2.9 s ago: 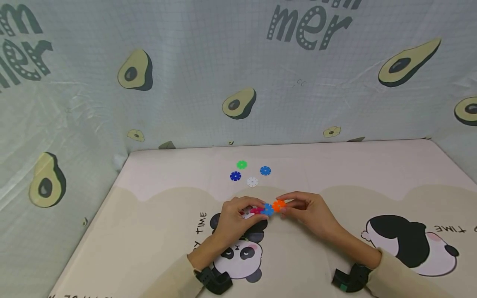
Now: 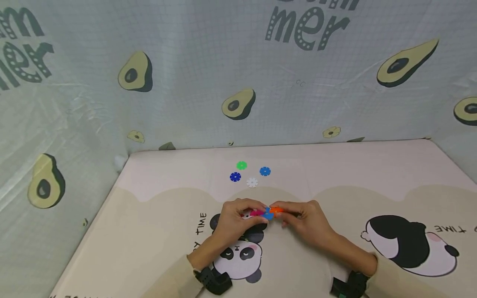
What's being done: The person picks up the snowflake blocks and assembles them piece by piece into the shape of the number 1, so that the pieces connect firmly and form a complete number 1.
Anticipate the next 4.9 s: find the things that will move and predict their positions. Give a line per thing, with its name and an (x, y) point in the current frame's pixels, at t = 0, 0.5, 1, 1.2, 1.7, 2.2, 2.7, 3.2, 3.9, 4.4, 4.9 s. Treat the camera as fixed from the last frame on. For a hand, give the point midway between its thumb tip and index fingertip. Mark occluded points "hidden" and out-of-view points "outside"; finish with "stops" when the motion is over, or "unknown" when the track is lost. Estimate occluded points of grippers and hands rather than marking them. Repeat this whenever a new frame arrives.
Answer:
right hand: (270, 211) (274, 206) (276, 207) (275, 208) (272, 210) (273, 205) (269, 182) (263, 172) stops

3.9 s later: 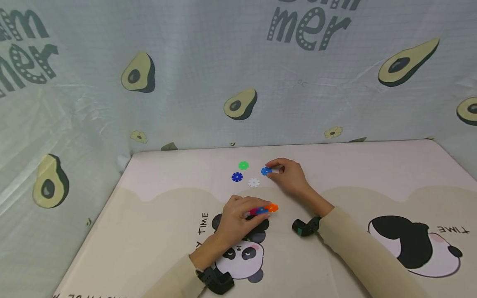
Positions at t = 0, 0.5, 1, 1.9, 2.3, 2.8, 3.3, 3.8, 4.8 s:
light blue snowflake block: (266, 171) (267, 170) (268, 169) (281, 175) (283, 186) (284, 196) (283, 202) (283, 203) (284, 206)
right hand: (264, 171) (264, 170) (265, 169) (278, 175) (281, 186) (282, 197) (282, 204) (280, 205) (280, 210)

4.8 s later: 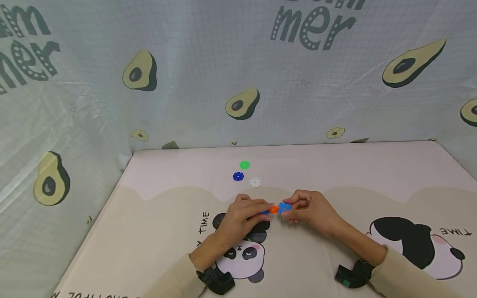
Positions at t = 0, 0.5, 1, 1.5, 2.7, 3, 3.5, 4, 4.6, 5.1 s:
orange snowflake block: (274, 209) (274, 211) (273, 211) (273, 212) (267, 208) (263, 209) (263, 210) stops
light blue snowflake block: (285, 208) (284, 210) (283, 211) (283, 211) (276, 209) (273, 211) stops
right hand: (281, 211) (280, 213) (279, 214) (278, 213) (277, 203) (274, 205) (275, 205) (275, 205) (275, 202) (272, 186)

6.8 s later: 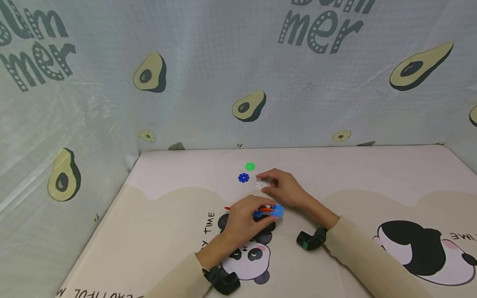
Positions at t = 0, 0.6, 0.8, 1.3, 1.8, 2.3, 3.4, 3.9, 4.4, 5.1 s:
white snowflake block: (262, 184) (269, 185) (271, 184) (281, 188) (290, 198) (291, 207) (289, 210) stops
right hand: (256, 184) (265, 184) (267, 183) (277, 187) (288, 198) (289, 207) (285, 212) stops

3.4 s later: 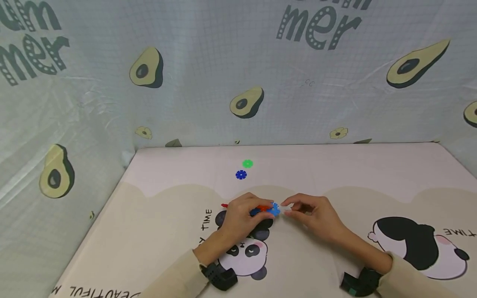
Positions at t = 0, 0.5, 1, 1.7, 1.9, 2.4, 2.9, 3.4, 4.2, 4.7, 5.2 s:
light blue snowflake block: (274, 210) (274, 211) (275, 212) (275, 211) (274, 209) (273, 210) (270, 210) (267, 205) (266, 206) (264, 204) (264, 202)
white snowflake block: (286, 208) (284, 210) (284, 211) (284, 209) (282, 205) (282, 206) (280, 208) (276, 202) (276, 201) (275, 199) (274, 197)
right hand: (282, 209) (281, 211) (281, 212) (281, 211) (283, 208) (284, 209) (283, 209) (280, 192) (262, 177) (250, 175) (241, 175)

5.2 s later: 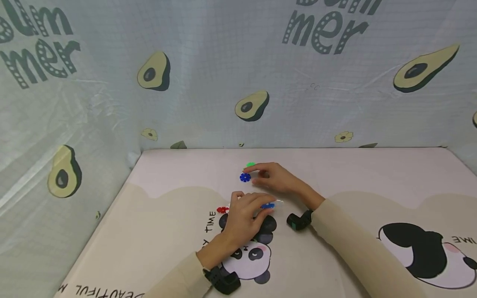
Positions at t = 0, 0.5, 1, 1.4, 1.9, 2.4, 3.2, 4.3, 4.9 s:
dark blue snowflake block: (245, 177) (247, 179) (250, 182) (254, 181) (259, 179) (271, 180) (292, 194) (290, 202) (290, 204)
right hand: (246, 178) (245, 181) (247, 182) (249, 182) (255, 177) (267, 178) (290, 191) (287, 200) (286, 203)

